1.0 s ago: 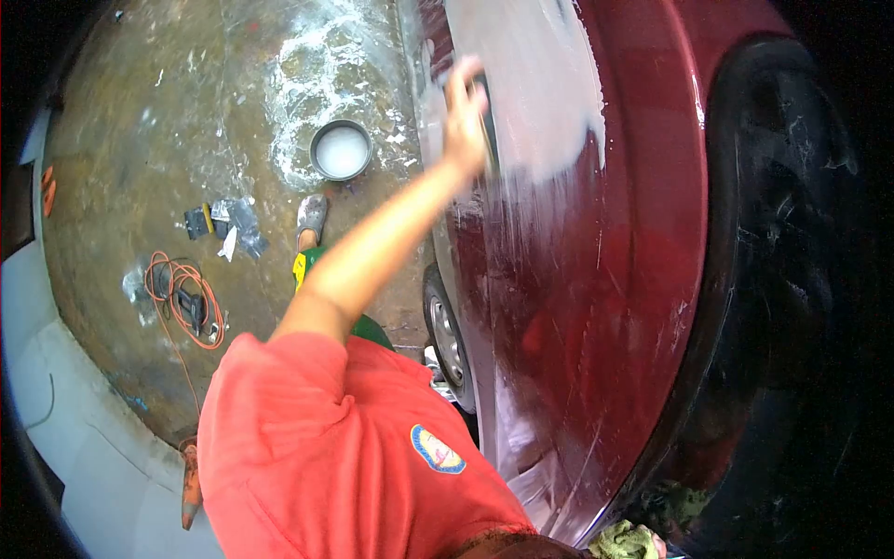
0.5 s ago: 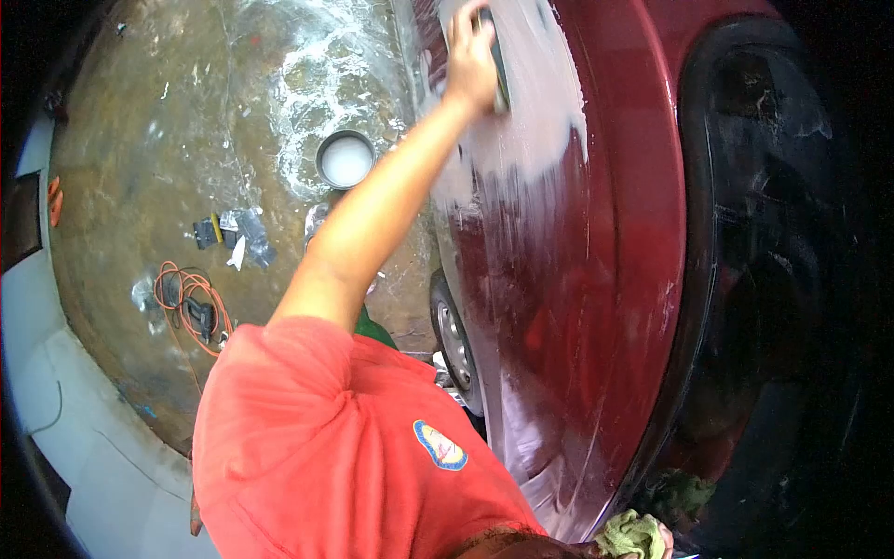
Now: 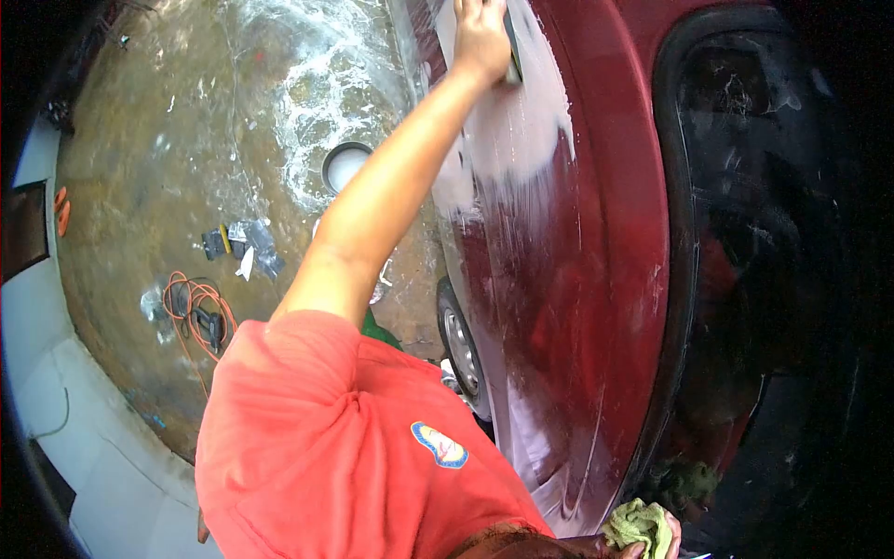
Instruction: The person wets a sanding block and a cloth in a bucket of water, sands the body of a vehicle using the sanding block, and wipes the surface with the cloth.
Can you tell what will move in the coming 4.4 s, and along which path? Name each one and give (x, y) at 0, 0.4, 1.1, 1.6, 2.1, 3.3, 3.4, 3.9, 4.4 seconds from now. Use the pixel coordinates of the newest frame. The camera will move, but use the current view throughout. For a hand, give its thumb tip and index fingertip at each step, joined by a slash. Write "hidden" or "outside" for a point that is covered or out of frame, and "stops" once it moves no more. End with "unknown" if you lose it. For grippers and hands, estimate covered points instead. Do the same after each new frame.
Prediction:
dark sanding block: (511, 45) (532, 78) (559, 161) (558, 182) (547, 165) (459, 70) (477, 140) (474, 137) (438, 269)
yellow-green cloth: hidden hidden (641, 533) (639, 532) (641, 533) (640, 525) (639, 528) (638, 529) (626, 504)
left hand: (503, 19)/outside (519, 46)/(516, 23) (543, 108)/(535, 67) (550, 120)/(544, 81) (539, 105)/(537, 64) (457, 58)/(445, 35) (471, 119)/(459, 91) (463, 113)/(453, 92) (442, 241)/(431, 207)

